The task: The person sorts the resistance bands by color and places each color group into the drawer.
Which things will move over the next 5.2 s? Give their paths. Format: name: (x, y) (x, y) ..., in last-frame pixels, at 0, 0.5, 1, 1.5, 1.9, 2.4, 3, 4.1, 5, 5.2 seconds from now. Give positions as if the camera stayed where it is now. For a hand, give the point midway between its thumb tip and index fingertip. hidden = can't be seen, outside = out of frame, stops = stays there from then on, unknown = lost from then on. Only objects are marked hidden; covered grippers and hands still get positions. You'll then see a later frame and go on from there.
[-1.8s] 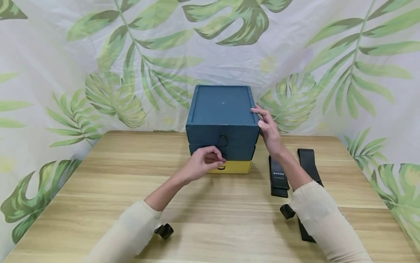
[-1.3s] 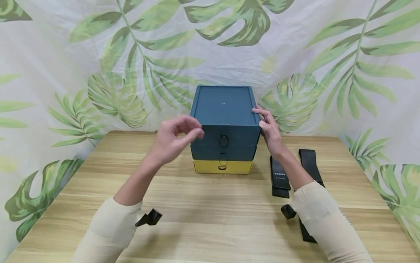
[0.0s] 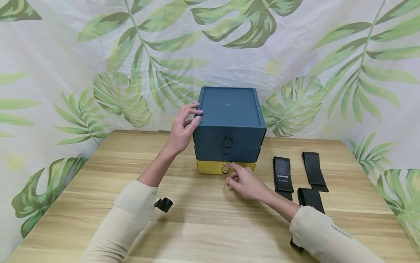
yellow drawer: (224, 167) (223, 168) (225, 172) (224, 178) (224, 182) (226, 185) (225, 188) stops
right hand: (217, 174) (218, 177) (217, 186) (218, 200) (218, 212) (220, 216) (226, 221) (268, 153) (272, 158) (273, 158)

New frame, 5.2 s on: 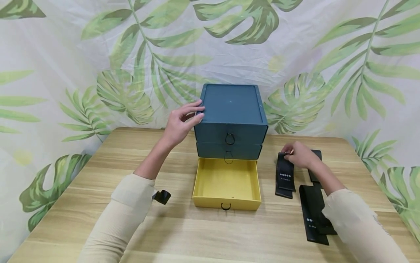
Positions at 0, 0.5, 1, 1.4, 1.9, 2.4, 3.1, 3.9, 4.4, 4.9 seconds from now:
black resistance band: (285, 175) (284, 170) (283, 156) (283, 158) (274, 165) (240, 165) (217, 181) (226, 187) stops
right hand: (275, 155) (277, 151) (277, 141) (278, 141) (270, 147) (238, 153) (218, 171) (248, 175) (287, 183) (293, 186)

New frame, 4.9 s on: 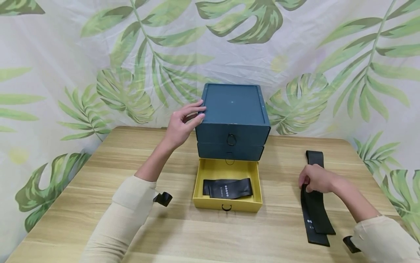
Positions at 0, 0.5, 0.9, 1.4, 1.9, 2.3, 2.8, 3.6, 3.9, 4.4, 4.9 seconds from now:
black resistance band: (316, 212) (288, 193) (282, 187) (279, 174) (269, 166) (244, 164) (226, 167) (209, 172) (209, 182) (220, 189) (222, 188)
right hand: (295, 188) (284, 174) (280, 169) (279, 162) (270, 154) (247, 152) (225, 156) (206, 160) (213, 171) (224, 182) (231, 181)

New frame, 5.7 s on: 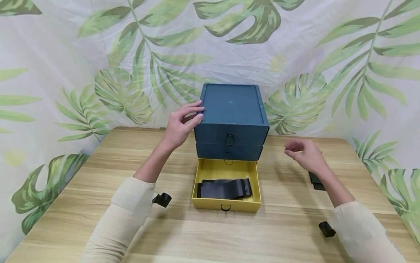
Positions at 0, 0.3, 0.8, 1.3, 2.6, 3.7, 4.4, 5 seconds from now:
black resistance band: (316, 180) (316, 180) (317, 172) (317, 174) (290, 164) (259, 164) (211, 177) (210, 176)
right hand: (276, 150) (287, 146) (298, 150) (308, 153) (286, 147) (259, 149) (209, 164) (207, 162)

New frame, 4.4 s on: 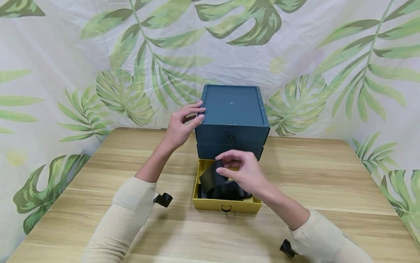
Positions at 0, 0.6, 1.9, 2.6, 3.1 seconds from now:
black resistance band: (212, 178) (211, 177) (223, 189) stops
right hand: (210, 164) (208, 162) (229, 182) (219, 217) (218, 213)

